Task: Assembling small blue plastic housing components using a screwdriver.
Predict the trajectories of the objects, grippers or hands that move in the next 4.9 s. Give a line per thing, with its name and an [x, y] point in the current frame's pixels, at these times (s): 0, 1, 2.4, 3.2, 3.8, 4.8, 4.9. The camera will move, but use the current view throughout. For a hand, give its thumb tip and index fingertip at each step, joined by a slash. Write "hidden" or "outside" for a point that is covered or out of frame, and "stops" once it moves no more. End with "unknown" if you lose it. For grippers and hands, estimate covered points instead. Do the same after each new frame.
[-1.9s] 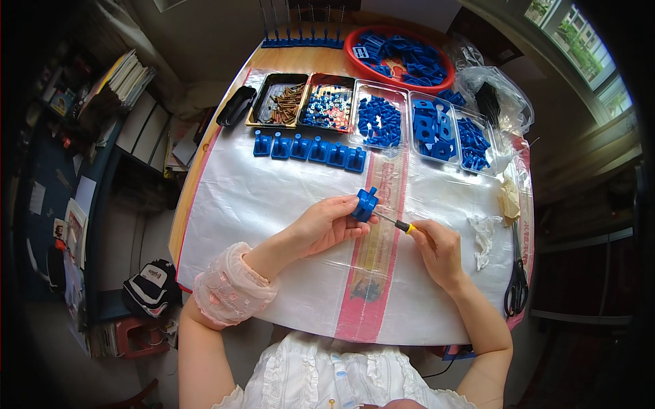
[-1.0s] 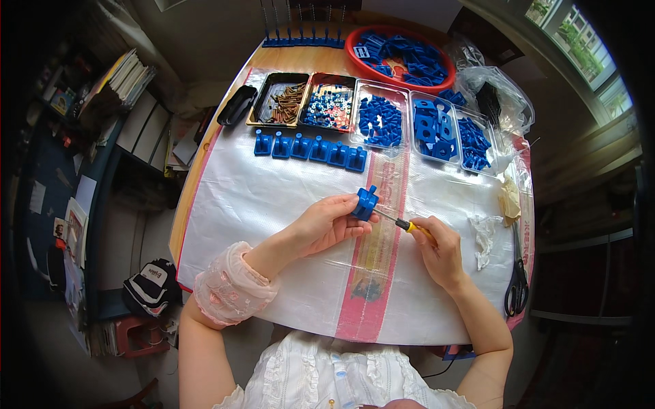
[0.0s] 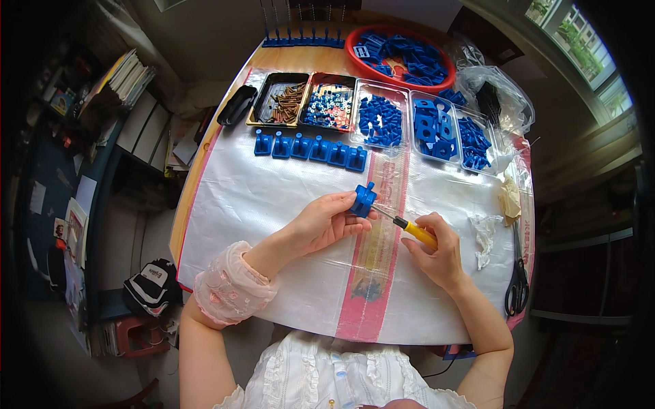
yellow-handled screwdriver: [402, 223] [403, 223] [404, 226] [402, 231] [400, 237] [414, 236] [402, 258]
blue plastic housing with lever: [363, 201] [364, 201] [357, 207] [361, 214] [359, 220] [376, 225] [382, 238]
left hand: [352, 191]/[374, 197] [354, 192]/[374, 198] [350, 190]/[371, 199] [360, 200]/[371, 213] [361, 208]/[367, 216] [376, 237]/[386, 214] [376, 249]/[390, 225]
right hand: [409, 235]/[417, 224] [410, 235]/[417, 228] [408, 239]/[416, 228] [410, 240]/[415, 230] [405, 247]/[413, 239] [402, 246]/[410, 216] [394, 257]/[395, 225]

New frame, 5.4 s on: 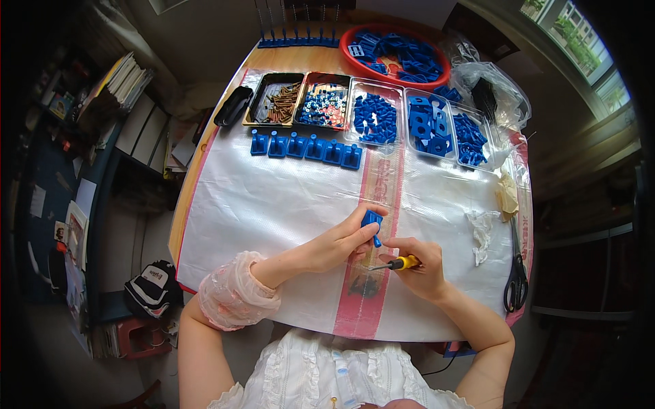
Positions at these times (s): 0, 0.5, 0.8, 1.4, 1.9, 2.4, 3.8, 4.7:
yellow-handled screwdriver: [397, 264] [404, 264] [394, 276] [398, 263] [395, 226] stops
blue plastic housing with lever: [372, 224] [380, 242] [380, 241] [378, 238] [358, 203] [360, 203] [360, 212] [282, 161]
left hand: [376, 228]/[387, 218] [372, 257]/[391, 238] [376, 253]/[390, 234] [381, 244]/[391, 238] [354, 193]/[367, 193] [353, 192]/[365, 190] [360, 207]/[366, 206] [286, 157]/[286, 152]
right hand: [386, 260]/[385, 240] [384, 255]/[390, 242] [381, 262]/[387, 249] [389, 251]/[394, 237] [397, 238]/[401, 224] [399, 236]/[404, 219] [403, 241]/[408, 231] [399, 238]/[402, 227]

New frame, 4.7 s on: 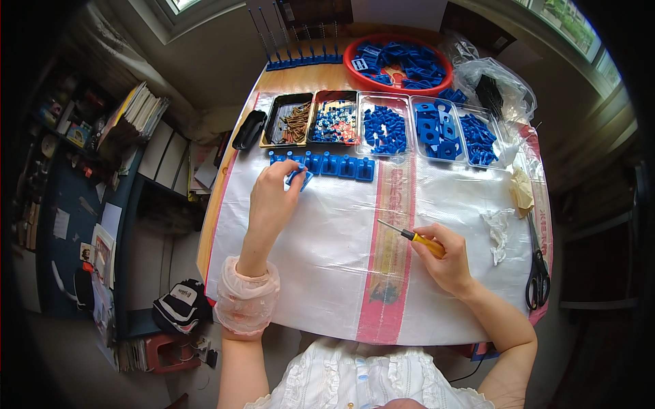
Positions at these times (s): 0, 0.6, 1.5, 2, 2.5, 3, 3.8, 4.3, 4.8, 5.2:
blue plastic housing with lever: [300, 179] [295, 187] [291, 190] stops
blue plastic housing with lever: [365, 171] [365, 171] [367, 179] [374, 219] [376, 219] [375, 212] [374, 214] [373, 215] stops
left hand: [303, 175]/[302, 170] [309, 176]/[303, 172] [367, 175]/[365, 166] [370, 207]/[370, 205] [373, 210]/[376, 209] [373, 213]/[375, 206] [372, 215]/[375, 207] [372, 218]/[379, 207] stops

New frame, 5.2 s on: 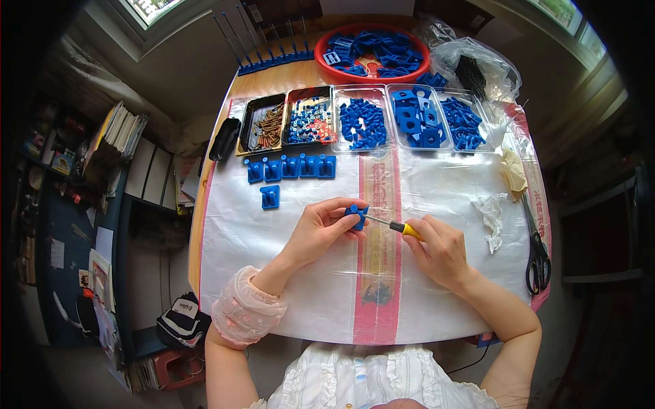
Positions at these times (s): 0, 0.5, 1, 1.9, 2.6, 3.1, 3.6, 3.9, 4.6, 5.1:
blue plastic housing with lever: [355, 218] [356, 219] [355, 220] [357, 215] [355, 204] [354, 210] stops
left hand: [357, 217]/[366, 205] [356, 215]/[365, 205] [356, 215]/[365, 206] [354, 212]/[365, 202] [347, 208]/[346, 185] [344, 203]/[357, 189] [344, 201]/[358, 192] [346, 202]/[360, 193] [355, 216]/[364, 199] [350, 215]/[365, 199]

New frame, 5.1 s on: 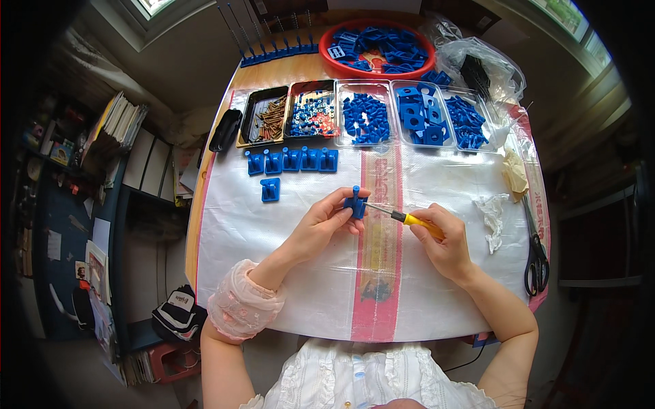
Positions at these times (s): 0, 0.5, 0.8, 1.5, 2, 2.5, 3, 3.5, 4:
left hand: [352, 210]/[366, 194] [353, 211]/[368, 195] [353, 210]/[368, 193] [354, 211]/[367, 193] [354, 208]/[367, 192] [347, 197]/[358, 183] [345, 195]/[358, 188] stops

